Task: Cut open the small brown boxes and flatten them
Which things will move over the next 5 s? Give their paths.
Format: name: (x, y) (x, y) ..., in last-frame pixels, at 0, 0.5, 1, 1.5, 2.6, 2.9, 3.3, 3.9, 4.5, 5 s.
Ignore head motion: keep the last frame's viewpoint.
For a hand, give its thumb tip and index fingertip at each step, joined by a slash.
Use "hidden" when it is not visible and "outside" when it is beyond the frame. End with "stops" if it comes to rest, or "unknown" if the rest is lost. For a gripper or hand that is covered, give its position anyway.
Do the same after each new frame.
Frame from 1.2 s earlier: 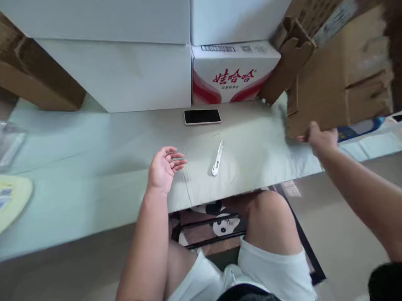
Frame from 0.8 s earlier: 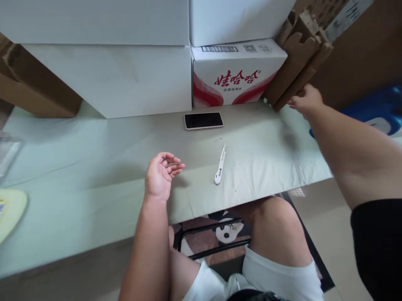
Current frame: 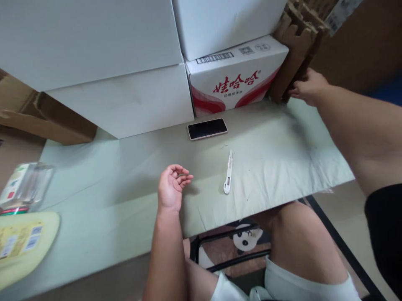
small brown cardboard box: (308, 57) (302, 72) stops
small brown cardboard box: (50, 117) (50, 117) (50, 117) (49, 120) (197, 167) (197, 171) (201, 172) (184, 148) (186, 177) (191, 177)
left hand: (171, 167)/(179, 169) (158, 174)/(172, 172) (93, 212)/(117, 198) (66, 226)/(88, 217) (141, 193)/(146, 184) (156, 182)/(133, 170) (156, 177)/(165, 168) (157, 172)/(180, 170) (154, 178)/(137, 162) (162, 179)/(154, 166)
right hand: (295, 84)/(297, 71) (312, 134)/(303, 122) (146, 146)/(135, 141) (33, 138)/(45, 138) (224, 161)/(233, 131) (232, 160)/(226, 160) (237, 167)/(227, 159) (223, 188)/(214, 159) (222, 186)/(215, 179) (233, 166)/(229, 163)

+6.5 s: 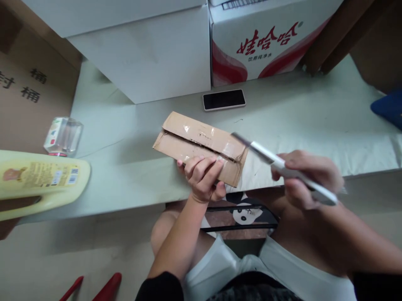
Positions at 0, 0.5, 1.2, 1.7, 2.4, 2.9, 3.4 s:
small brown cardboard box: (201, 148) (202, 146) (203, 146) (204, 145) (205, 142) (204, 146) (180, 137)
white utility knife: (289, 171) (262, 189) (261, 188) (287, 191) (277, 128) (268, 126) (268, 133)
left hand: (221, 184)/(225, 162) (221, 183)/(223, 163) (221, 181)/(224, 161) (222, 179)/(225, 161) (221, 159)/(225, 157) (203, 160)/(208, 164) (143, 155)/(163, 156)
right hand: (279, 181)/(270, 167) (261, 188)/(252, 187) (259, 191)/(247, 185) (270, 185)/(260, 180) (270, 135)/(267, 128) (252, 147)/(252, 138) (218, 172)/(210, 150)

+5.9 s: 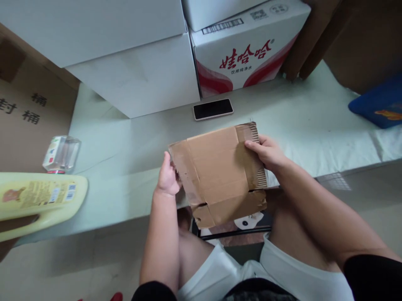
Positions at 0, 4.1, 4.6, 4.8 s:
small brown cardboard box: (220, 174) hidden hidden (353, 28)
small brown cardboard box: hidden hidden (132, 170) (160, 163)
left hand: (178, 154)/(189, 158) (93, 182)/(101, 183) (68, 195)/(69, 189) (100, 166)/(109, 152)

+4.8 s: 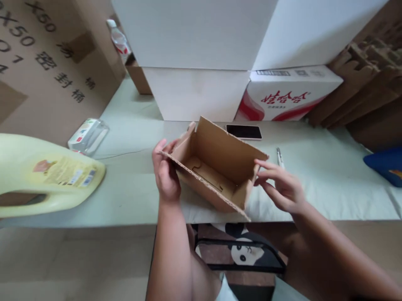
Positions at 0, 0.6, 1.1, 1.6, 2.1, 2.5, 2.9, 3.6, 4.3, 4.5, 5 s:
small brown cardboard box: (214, 167) (247, 163) (245, 164) (230, 146) (258, 145) (239, 162) (239, 162) (246, 159) stops
white utility knife: (280, 157) (280, 157) (280, 157) (280, 157) (280, 157) (280, 157) (282, 162) (318, 168) (311, 205) (309, 202) (325, 207)
left hand: (163, 155)/(166, 144) (214, 152)/(203, 144) (214, 153)/(222, 148) (193, 145)/(192, 143) (245, 164)/(239, 177) (216, 151)/(206, 138) (215, 152)/(212, 144) (266, 196)/(269, 180) (265, 196)/(259, 185) stops
right hand: (264, 184)/(253, 181) (278, 171)/(296, 150) (281, 170)/(267, 168) (266, 174)/(250, 152) (292, 161)/(281, 150) (274, 172)/(261, 165) (276, 169)/(278, 159) (299, 168)/(304, 161) (289, 202)/(276, 194) (286, 197)/(274, 193) (287, 194)/(277, 192)

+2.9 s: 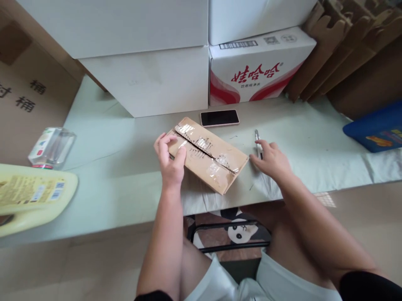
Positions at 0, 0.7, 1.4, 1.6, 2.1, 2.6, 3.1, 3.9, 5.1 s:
small brown cardboard box: (209, 155) (213, 152) (208, 155) (207, 156) (210, 157) (213, 156) (177, 141) (216, 139) (210, 168)
white utility knife: (259, 145) (281, 151) (260, 196) (257, 193) (271, 195) (289, 169) (251, 152) stops
left hand: (181, 148)/(176, 140) (228, 187)/(231, 170) (229, 188)/(223, 177) (228, 188)/(222, 177) (229, 189)/(222, 178) (227, 183)/(212, 175) (153, 160)/(152, 163) (171, 157)/(181, 156) unknown
right hand: (253, 154)/(256, 143) (265, 153)/(270, 145) (246, 192)/(234, 186) (243, 188)/(232, 185) (245, 184)/(237, 182) (273, 173)/(270, 158) (251, 156)/(251, 142) (232, 168)/(238, 154) (276, 141)/(264, 155)

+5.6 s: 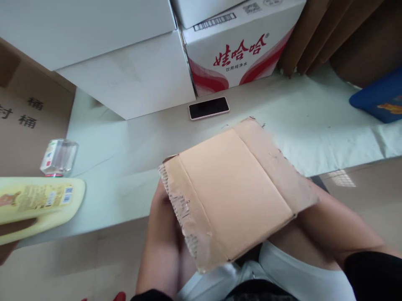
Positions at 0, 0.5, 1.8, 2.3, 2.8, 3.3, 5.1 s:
small brown cardboard box: (203, 168) (212, 176) outside (383, 28) (374, 6) outside outside
small brown cardboard box: hidden hidden hidden hidden hidden (29, 99) (163, 161)

